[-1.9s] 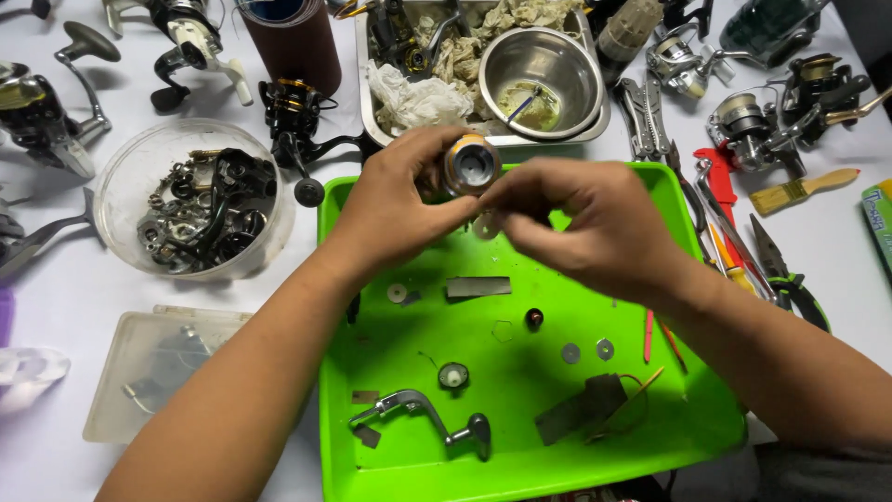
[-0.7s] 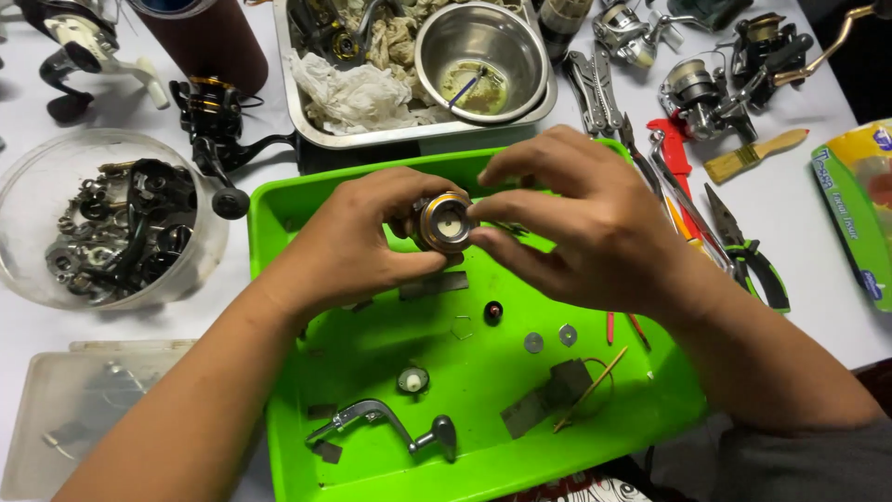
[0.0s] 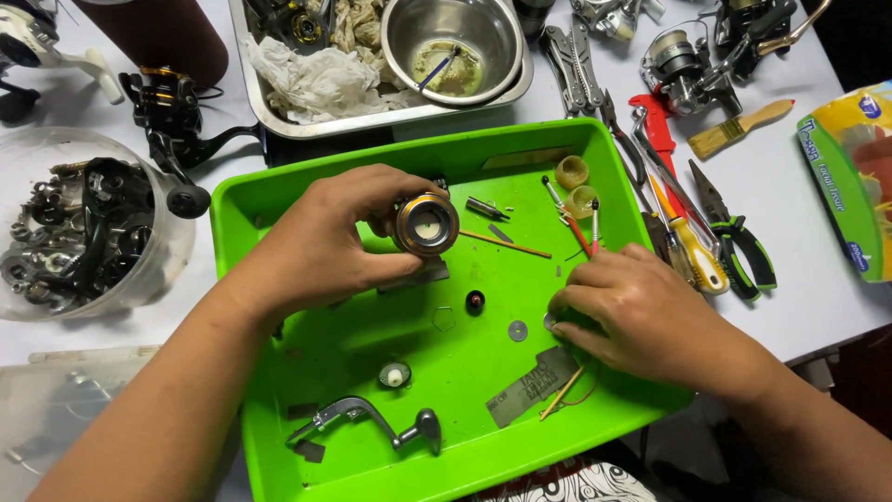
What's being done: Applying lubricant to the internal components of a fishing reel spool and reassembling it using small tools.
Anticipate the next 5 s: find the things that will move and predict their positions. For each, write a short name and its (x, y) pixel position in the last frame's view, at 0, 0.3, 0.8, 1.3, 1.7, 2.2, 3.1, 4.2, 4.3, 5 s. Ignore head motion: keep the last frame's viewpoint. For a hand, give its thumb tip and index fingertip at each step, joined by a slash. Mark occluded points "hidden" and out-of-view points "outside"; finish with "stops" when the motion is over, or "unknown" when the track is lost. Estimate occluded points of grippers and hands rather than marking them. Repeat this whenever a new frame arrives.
gold and silver reel spool: (425, 223) (425, 225) (426, 228) (420, 226) (411, 223) (413, 221) (404, 206) (363, 143) (350, 130) (361, 133)
grey metal washer: (552, 322) (551, 321) (549, 317) (423, 224) hidden hidden hidden (365, 147) (347, 131) (357, 135)
cream felt washer: (300, 305) (300, 305) (300, 305) (300, 305) (300, 305) (300, 305) (300, 305) (300, 305) (300, 305) (356, 253)
left hand: (432, 262)/(442, 200) (431, 262)/(442, 201) (428, 265)/(443, 200) (433, 266)/(437, 203) (427, 264)/(437, 201) (427, 262)/(434, 197) (415, 234)/(423, 178) (392, 177)/(365, 119) (377, 164)/(350, 105) (389, 172)/(352, 101)
right hand: (554, 335)/(556, 310) (553, 334)/(561, 314) (558, 330)/(551, 311) (433, 224)/(427, 209) (426, 228)/(417, 215) (426, 224)/(422, 208) (423, 203)/(408, 193) (374, 294)/(358, 285) (347, 306)/(348, 298) (324, 285)/(301, 275)

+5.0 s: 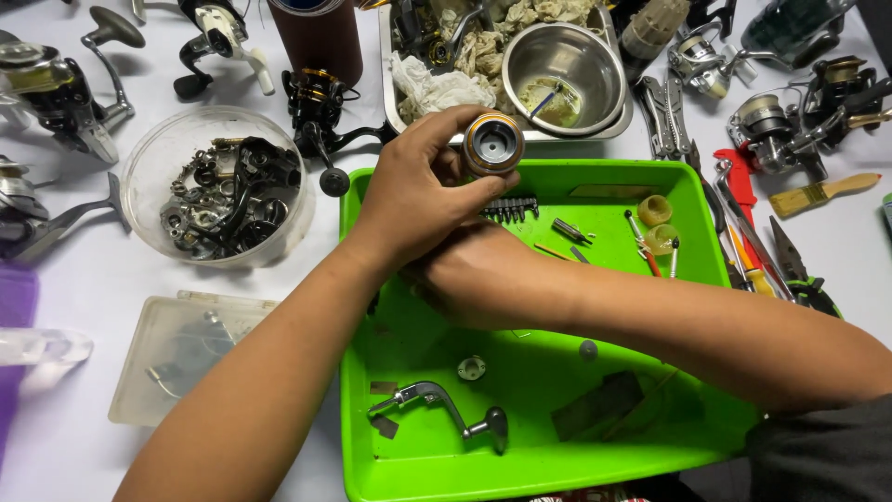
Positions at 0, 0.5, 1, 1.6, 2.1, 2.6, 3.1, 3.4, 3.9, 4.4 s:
gold and silver reel spool: (492, 145) (533, 221) (527, 226) (535, 223) (539, 227) (541, 248) (543, 251) (541, 254) (538, 251) (528, 195)
grey metal washer: (493, 146) (538, 224) hidden hidden hidden hidden hidden hidden hidden hidden
cream felt washer: (491, 243) (552, 208) (545, 225) (544, 225) (547, 229) (547, 250) hidden hidden hidden hidden
grey metal washer: (588, 349) (588, 349) (588, 349) (592, 347) (583, 305) (569, 249) (552, 254) (547, 257) (546, 252) (528, 202)
left hand: (511, 182)/(490, 117) (544, 256)/(550, 198) (534, 264)/(548, 209) (537, 254)/(548, 203) (539, 259)/(552, 206) (543, 280)/(561, 230) (548, 286)/(567, 239) (549, 286)/(569, 241) (538, 276)/(562, 228) (531, 233)/(542, 169)
right hand: (421, 275)/(402, 263) (558, 212)/(571, 206) (548, 228)/(555, 225) (595, 349)/(607, 335) (594, 358)/(599, 342) (583, 244)/(586, 249) (577, 265)/(570, 251) (571, 269)/(558, 254) (558, 277)/(554, 253) (607, 229)/(609, 196)

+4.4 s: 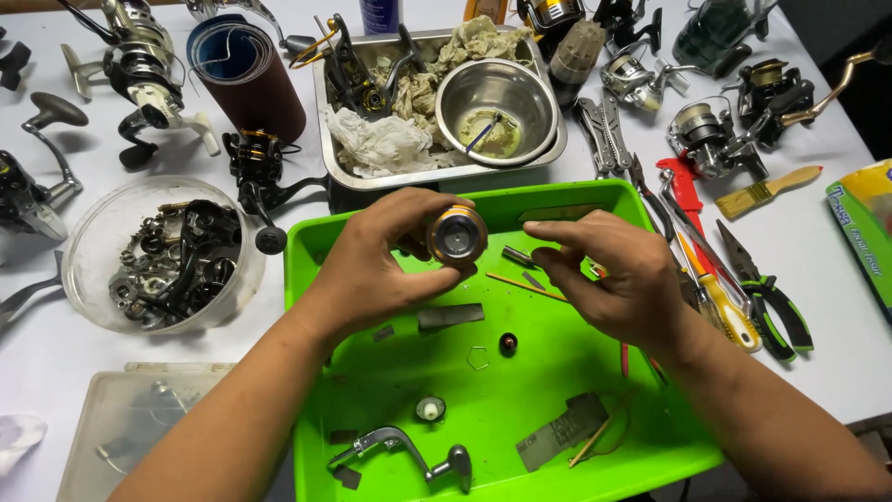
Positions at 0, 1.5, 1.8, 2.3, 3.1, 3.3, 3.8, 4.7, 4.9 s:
gold and silver reel spool: (456, 234) (409, 185) (359, 158) (296, 154) (358, 168) (323, 144) (384, 173) (395, 179) (403, 185)
grey metal washer: (457, 240) (410, 188) (360, 162) (270, 150) (354, 172) (319, 149) (381, 176) (390, 181) (400, 188)
left hand: (463, 270)/(466, 208) (433, 218)/(406, 136) (392, 193)/(352, 116) (297, 179)/(243, 97) (391, 202)/(348, 121) (362, 171)/(301, 105) (415, 207)/(380, 126) (425, 212)/(393, 132) (432, 219)/(408, 139)
right hand: (537, 259)/(532, 228) (546, 247)/(516, 204) (555, 231)/(536, 217) (628, 211)/(619, 189) (477, 268)/(471, 254) (457, 293)/(449, 290) (499, 356)/(490, 343) (476, 361)/(488, 352) (469, 359)/(477, 346)

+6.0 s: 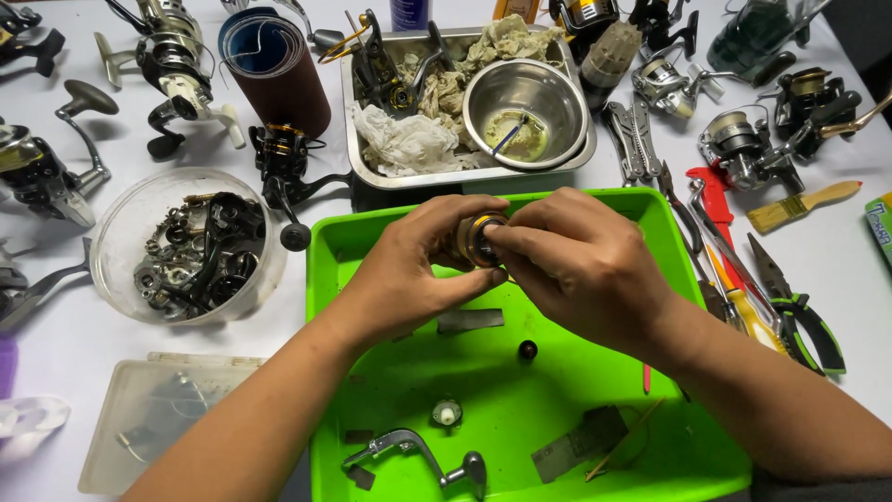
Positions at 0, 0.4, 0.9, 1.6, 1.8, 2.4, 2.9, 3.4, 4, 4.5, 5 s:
gold and silver reel spool: (479, 238) (471, 233) (467, 225) (460, 210) (462, 208) (459, 211) (461, 215) (462, 210) (452, 198) (459, 202) (448, 191)
grey metal washer: hidden hidden hidden (465, 210) (466, 209) hidden hidden hidden (458, 198) (464, 203) (449, 191)
left hand: (503, 275)/(507, 209) (491, 265)/(500, 202) (494, 253)/(490, 192) (492, 245)/(479, 174) (489, 240)/(477, 174) (485, 237)/(475, 172) (483, 242)/(481, 181) (474, 240)/(478, 176) (483, 230)/(467, 167) (485, 233)/(475, 167) (473, 218)/(462, 155)
right hand: (495, 247)/(492, 233) (488, 242)/(485, 225) (478, 260)/(477, 211) (471, 265)/(480, 198) (469, 259)/(479, 192) (466, 257)/(478, 197) (478, 258)/(488, 208) (464, 285)/(479, 208) (477, 248)/(484, 191) (476, 245)/(482, 191) (506, 231)/(527, 223)

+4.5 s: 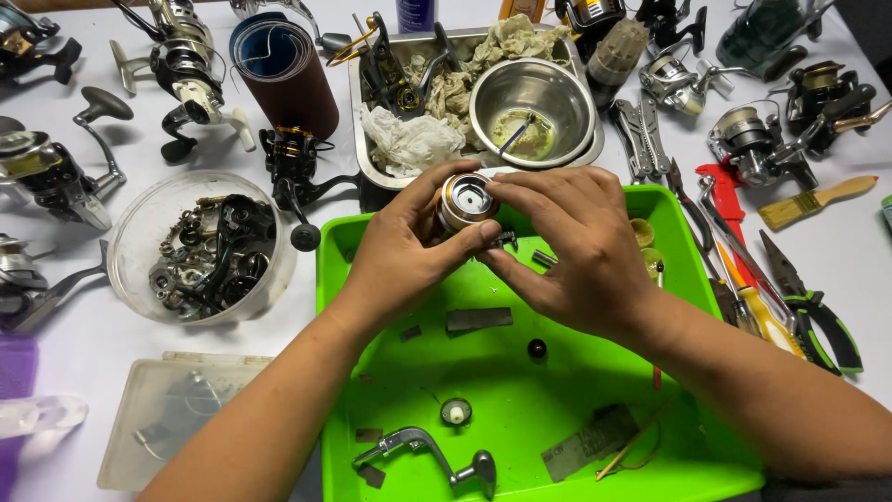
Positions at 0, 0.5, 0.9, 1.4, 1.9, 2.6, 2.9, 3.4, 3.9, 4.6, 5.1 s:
gold and silver reel spool: (467, 201) (455, 190) (458, 192) (472, 203) (473, 207) (471, 208) (476, 212) (490, 230) (489, 247) (483, 246) (477, 242)
grey metal washer: (471, 202) (457, 190) (461, 192) (475, 205) (475, 208) (474, 209) (479, 215) (490, 230) (489, 244) (486, 243) (480, 239)
clear-handled screwdriver: hidden hidden hidden (749, 310) (749, 310) (758, 299) (762, 295) outside (712, 210) (637, 274) (609, 299)
left hand: (493, 231)/(483, 166) (480, 217)/(470, 154) (482, 220)/(472, 157) (495, 236)/(486, 169) (493, 238)/(487, 172) (491, 241)/(485, 176) (496, 247)/(492, 181) (503, 267)/(507, 198) (495, 275)/(512, 217) (501, 274)/(509, 221) (507, 278)/(505, 221)
right hand: (483, 243)/(489, 189) (514, 229)/(535, 221) (574, 286)/(575, 277) (662, 417)/(650, 410) (654, 422)/(660, 431) (731, 276)/(728, 246) (761, 254)/(754, 205) (867, 88)/(825, 63) (586, 223)/(586, 213) (538, 259)/(528, 245) (520, 265)/(516, 256)

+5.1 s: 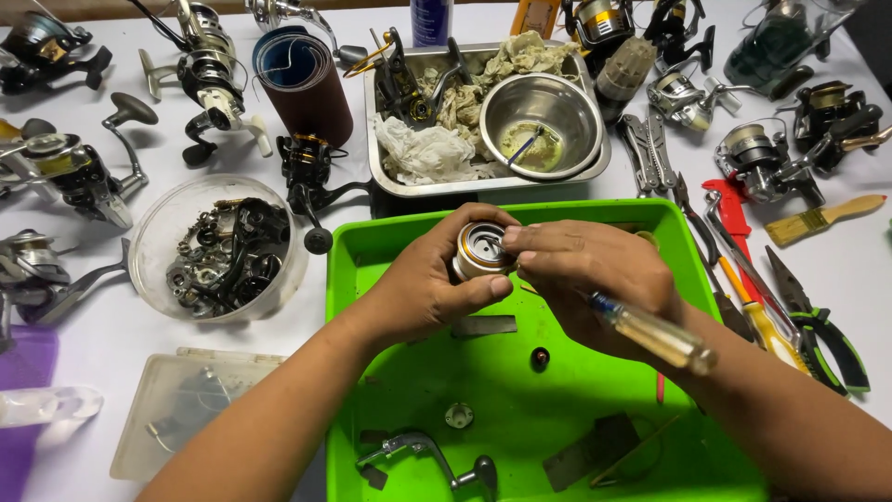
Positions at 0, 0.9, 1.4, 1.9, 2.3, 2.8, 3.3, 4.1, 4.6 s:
gold and silver reel spool: (482, 250) (474, 236) (480, 232) (475, 263) (486, 270) (489, 247) (488, 247) (492, 256) (496, 261)
grey metal washer: (485, 247) (479, 233) (481, 233) (477, 260) (486, 272) (491, 249) (496, 248) hidden hidden
clear-handled screwdriver: (609, 308) (607, 304) (603, 303) (615, 315) (655, 301) (639, 283) (647, 261) (638, 270) (632, 245)
left hand: (511, 286)/(510, 231) (503, 270)/(476, 195) (507, 271)/(503, 198) (510, 305)/(514, 235) (523, 314)/(529, 231) (514, 284)/(518, 216) (522, 283)/(516, 217) (518, 282)/(522, 222) (521, 291)/(533, 229)
right hand: (523, 273)/(520, 264) (524, 271)/(509, 249) (532, 271)/(514, 253) (515, 276)/(508, 281) (536, 278)/(528, 272) (539, 270)/(533, 261) (551, 252)/(540, 235) (548, 263)/(536, 252) (547, 255)/(536, 247)

